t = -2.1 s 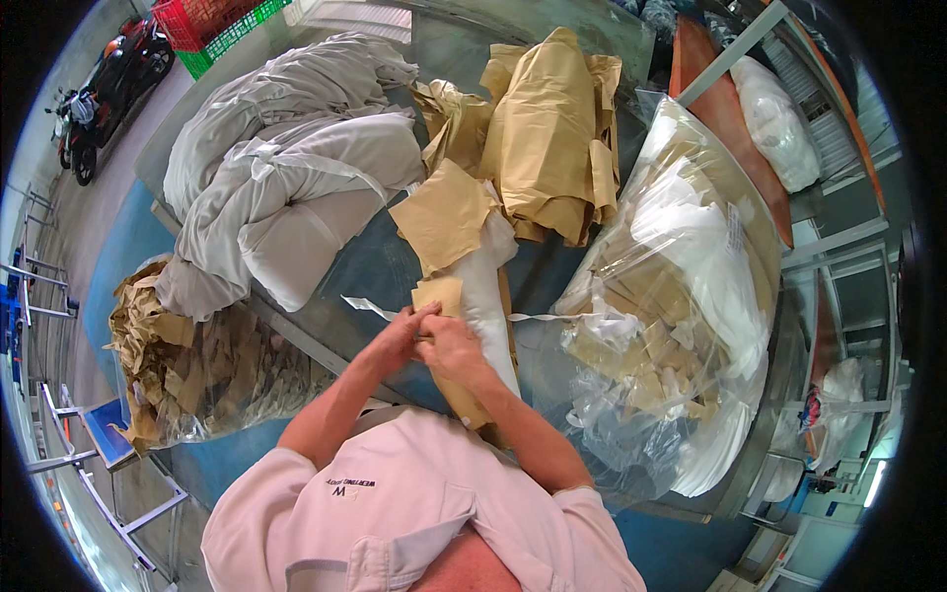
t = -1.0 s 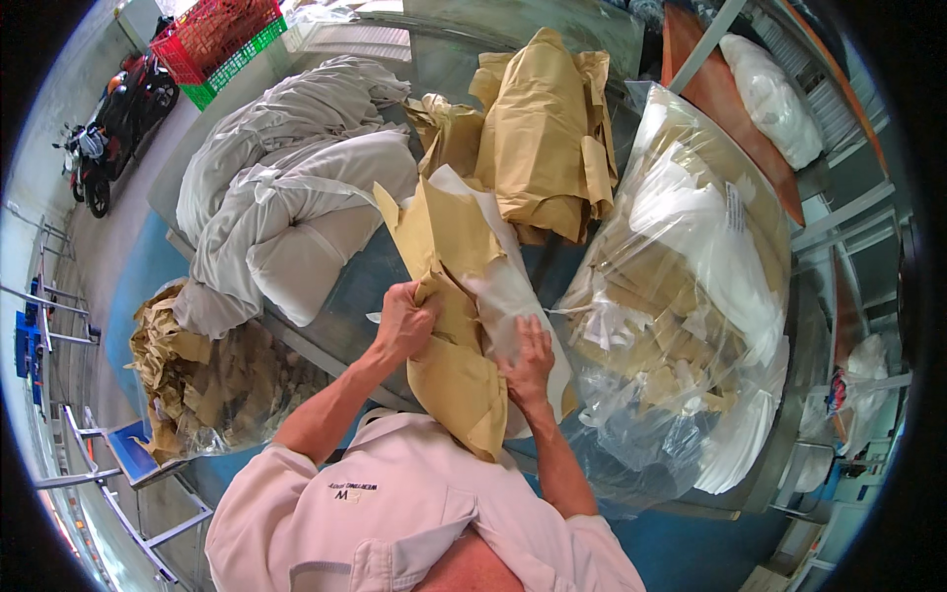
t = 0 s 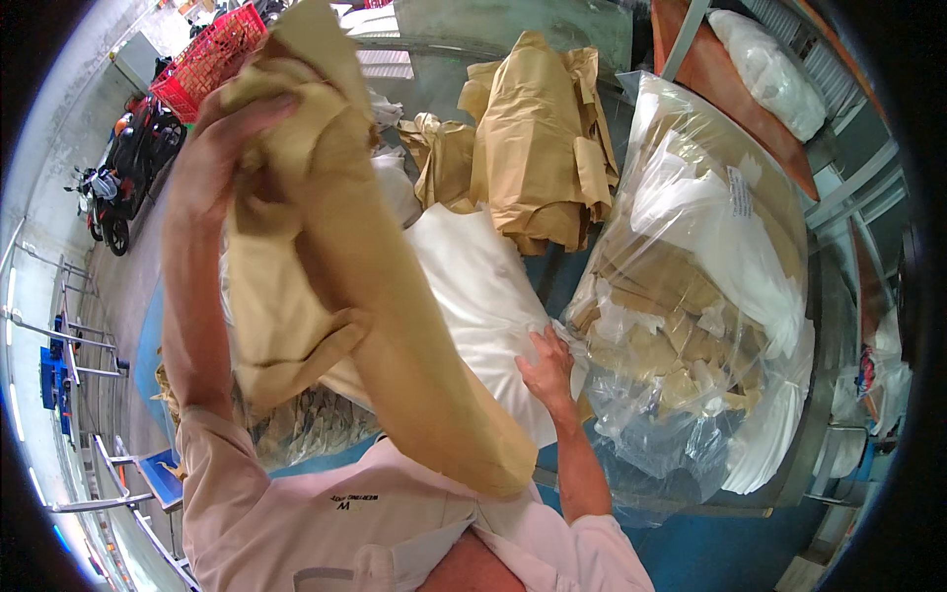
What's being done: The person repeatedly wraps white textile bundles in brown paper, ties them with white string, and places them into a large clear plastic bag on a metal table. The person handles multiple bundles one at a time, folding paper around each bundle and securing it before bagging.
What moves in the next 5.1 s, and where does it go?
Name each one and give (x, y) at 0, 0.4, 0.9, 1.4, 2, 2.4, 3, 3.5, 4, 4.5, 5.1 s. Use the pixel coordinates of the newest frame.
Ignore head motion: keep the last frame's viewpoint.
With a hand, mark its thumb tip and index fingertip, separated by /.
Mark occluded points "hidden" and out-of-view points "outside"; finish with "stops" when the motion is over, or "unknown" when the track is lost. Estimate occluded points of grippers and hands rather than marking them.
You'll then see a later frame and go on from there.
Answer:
white fabric bundle: (481, 311) (468, 290) (468, 290) (468, 313) (470, 333) (459, 340) (455, 341) (477, 361) (476, 346) (493, 341) (493, 341)
brown paper sheet: (340, 266) (558, 136) (542, 164) (582, 223) stops
brown paper sheet: hidden hidden hidden hidden (511, 326) (501, 318) (479, 317) (492, 310) (535, 290) (674, 180) (552, 122)
left hand: (279, 104)/(294, 80) outside (424, 203)/(420, 208) (444, 311)/(432, 326) (424, 328)/(438, 335) (451, 336)/(419, 322) (469, 335)/(419, 317) (475, 331)/(440, 306) (488, 348)/(474, 326) (443, 358)/(432, 337) (425, 388)/(419, 387)
right hand: (515, 360)/(530, 329) (570, 252)/(625, 182) (583, 203)/(598, 173) (514, 329)/(538, 295) (458, 387)/(463, 342) (506, 330)/(513, 322) (475, 341)/(488, 339) (512, 311)/(522, 308) (602, 283)/(615, 279) (770, 57)/(781, 63) (566, 231)/(566, 228)

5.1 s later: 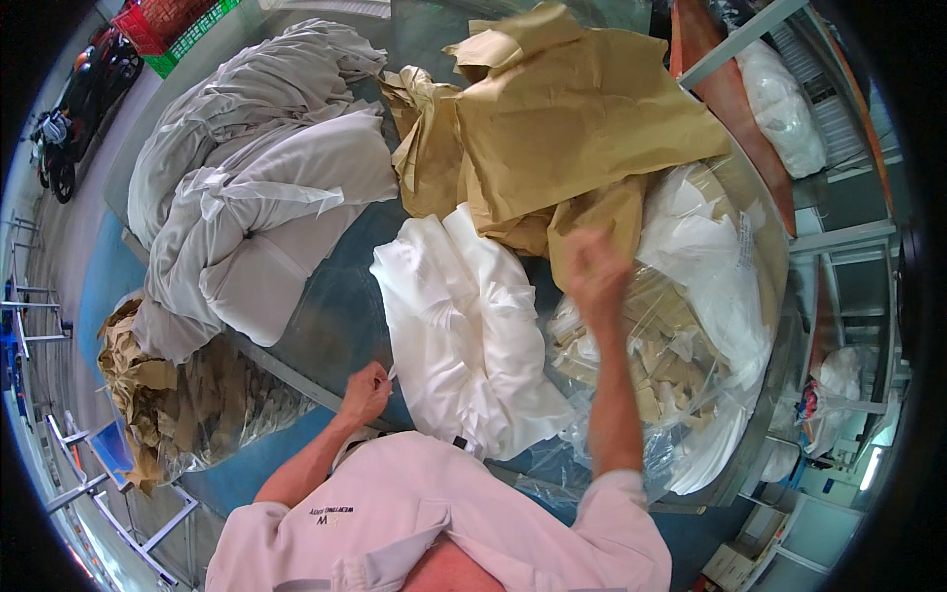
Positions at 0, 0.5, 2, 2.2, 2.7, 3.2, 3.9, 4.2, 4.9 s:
white tie strip: (391, 374) (376, 393) (475, 421) (405, 360) (433, 361) (464, 376) (455, 353) stops
left hand: (387, 383)/(380, 381) (354, 395)/(357, 390) (471, 378)/(483, 379) (402, 316)/(410, 318) (438, 319)/(435, 317) (459, 356)/(459, 357) (454, 347)/(463, 345) (437, 337)/(441, 334) (361, 323)/(366, 326)
right hand: (573, 249)/(574, 247) (534, 318)/(535, 311) (505, 350)/(495, 337) (501, 323)/(501, 303) (441, 343)/(436, 335) (463, 374)/(460, 370) (460, 350)/(461, 346) (480, 344)/(477, 343) (575, 332)/(569, 338)

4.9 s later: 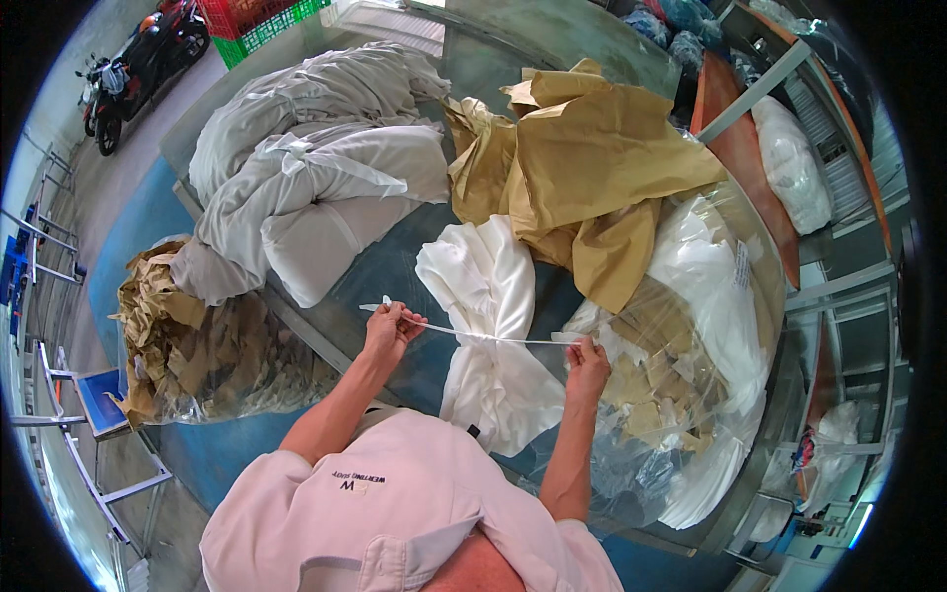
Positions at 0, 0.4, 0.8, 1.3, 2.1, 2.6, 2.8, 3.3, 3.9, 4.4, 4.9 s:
white fabric bundle: (488, 334) (488, 334) (488, 334) (488, 334) (488, 334) (488, 334) (498, 332) (520, 353) (765, 382) (715, 461) (715, 461)
white tie strip: (485, 337) (489, 343) (484, 331) (466, 327) (492, 334) (486, 340) (481, 343) (476, 332) hidden hidden hidden
left hand: (397, 304)/(401, 307) (435, 286)/(441, 293) (475, 289)/(478, 302) (468, 292)/(472, 292) (481, 343)/(480, 345) (466, 330)/(463, 324) (443, 326)/(435, 321) (447, 308)/(478, 319) (804, 421)/(790, 429) (600, 397)/(620, 379) (641, 433)/(639, 424)
right hand: (588, 338)/(582, 343) (578, 339)/(575, 341) (506, 302)/(507, 299) (468, 333)/(471, 328) (494, 335)/(497, 333) (502, 352)/(513, 345) (501, 371)/(530, 343) (464, 395)/(510, 329) (716, 509)/(744, 511) (662, 493)/(663, 495) (625, 403)/(643, 391)

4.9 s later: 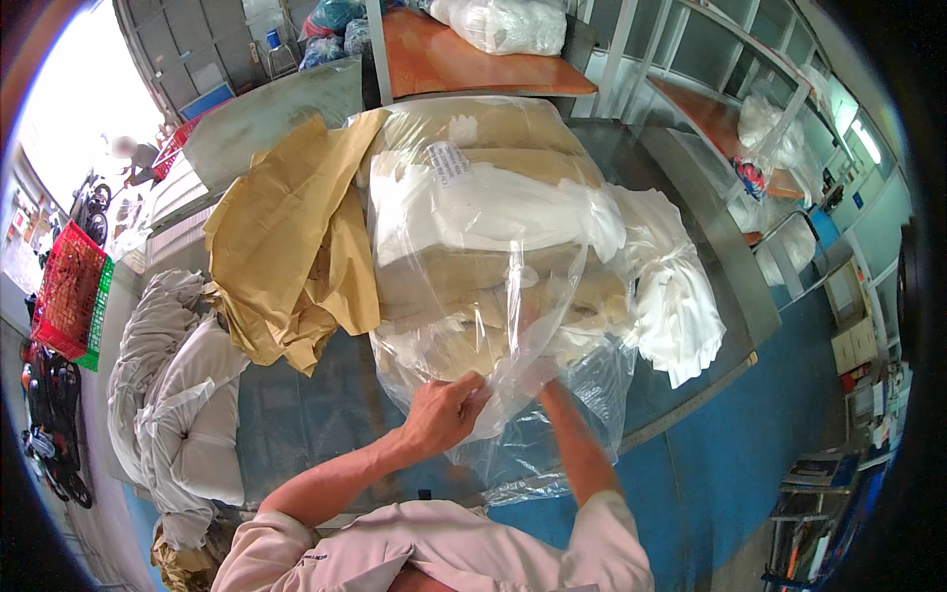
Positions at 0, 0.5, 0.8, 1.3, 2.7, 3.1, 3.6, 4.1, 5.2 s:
white fabric bundle: hidden hidden (525, 425) (454, 479) (326, 443) (258, 474) (277, 463) (276, 464) (266, 469)
white tie strip: hidden hidden hidden hidden (336, 416) (301, 442) (329, 433) (315, 445) (214, 454)
brown paper wrapper: (451, 348) (448, 345) (459, 389) (455, 434) (285, 403) (239, 423) (266, 407) (265, 404) (273, 401)
left hand: (485, 395)/(477, 389) (434, 453)/(428, 423) (449, 482)/(452, 475) (441, 451)/(444, 458) (385, 463)/(366, 426) (377, 487)/(364, 457) (339, 446)/(337, 440) (317, 456)/(324, 463) (194, 451)/(199, 455)
right hand: (513, 355)/(517, 330) (530, 325)/(533, 288) (520, 406)/(521, 365) (489, 441)/(499, 413) (475, 408)/(485, 404) (334, 432)/(320, 413) (355, 431)/(350, 425) (362, 437)/(360, 433) (338, 437)/(331, 426)

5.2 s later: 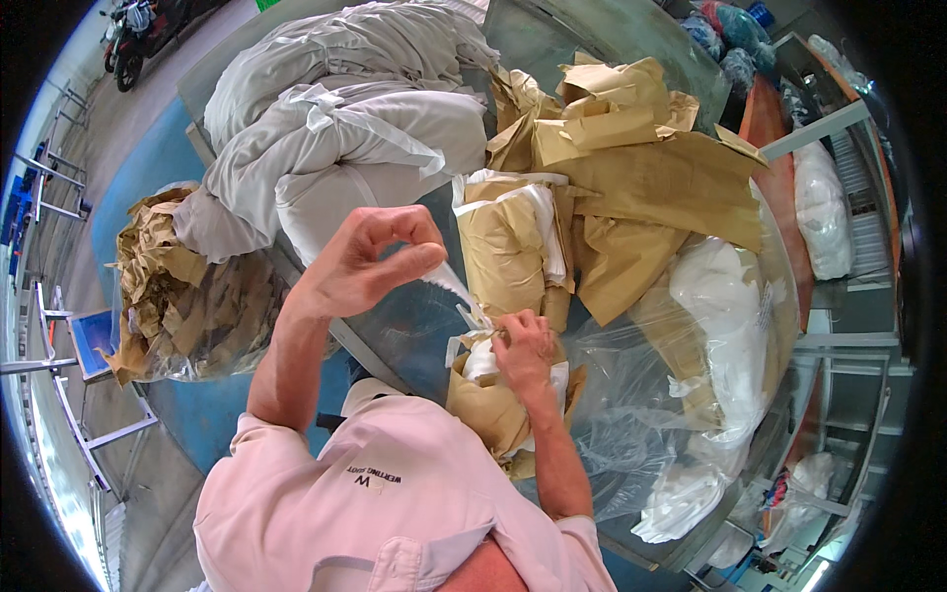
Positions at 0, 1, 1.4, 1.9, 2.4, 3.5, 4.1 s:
white fabric bundle: (485, 355) (533, 356) (533, 356) (533, 356) (544, 359) (515, 288) (557, 356)
white tie strip: (462, 293) (489, 329) (518, 338) (541, 336) (427, 318) (457, 284) (457, 284)
brown paper sheet: hidden hidden hidden (550, 311) (549, 316) (540, 314) (539, 326)
brown paper wrapper: (506, 266) (500, 276) (500, 276) (500, 276) (500, 276) (451, 261) (477, 299)
left hand: (440, 263)/(429, 266) (476, 324)/(470, 337) (481, 329)/(481, 316) (466, 329)/(467, 330) (401, 311)/(384, 281) (467, 353)/(487, 334) (486, 337)/(511, 312)
right hand: (497, 340)/(503, 327) (508, 317)/(510, 332) (560, 353)/(553, 345) (671, 375)/(678, 373) (549, 343)/(558, 338) (525, 341)/(527, 339) (524, 340)/(523, 338)

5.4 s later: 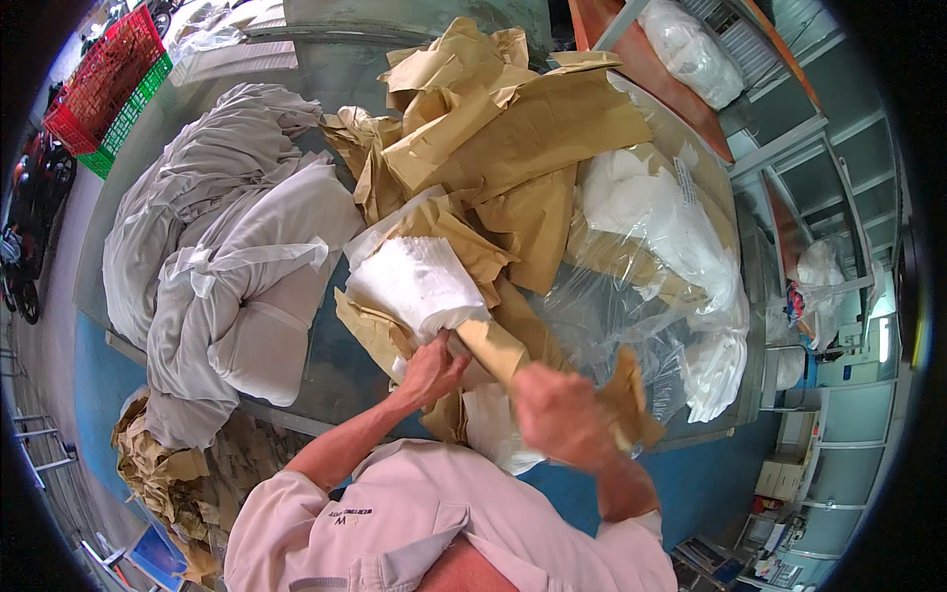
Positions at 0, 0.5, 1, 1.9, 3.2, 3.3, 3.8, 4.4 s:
white fabric bundle: (436, 311) (411, 321) (380, 314) (427, 335) (424, 352) stops
white tie strip: (402, 357) (402, 357) (402, 357) (402, 357) (400, 397) (397, 399) (369, 400) hidden
brown paper sheet: (503, 352) (518, 372) (504, 364) hidden (570, 179) stops
left hand: (458, 354)/(450, 337) (416, 326)/(436, 322) (402, 294)/(431, 301) (454, 332)/(433, 322) (404, 402)/(401, 391) (392, 409)/(392, 400) (420, 368)/(412, 372) (450, 364)/(433, 363)
right hand: (527, 403)/(531, 396) (576, 419)/(583, 418) (612, 501)/(616, 482) unknown

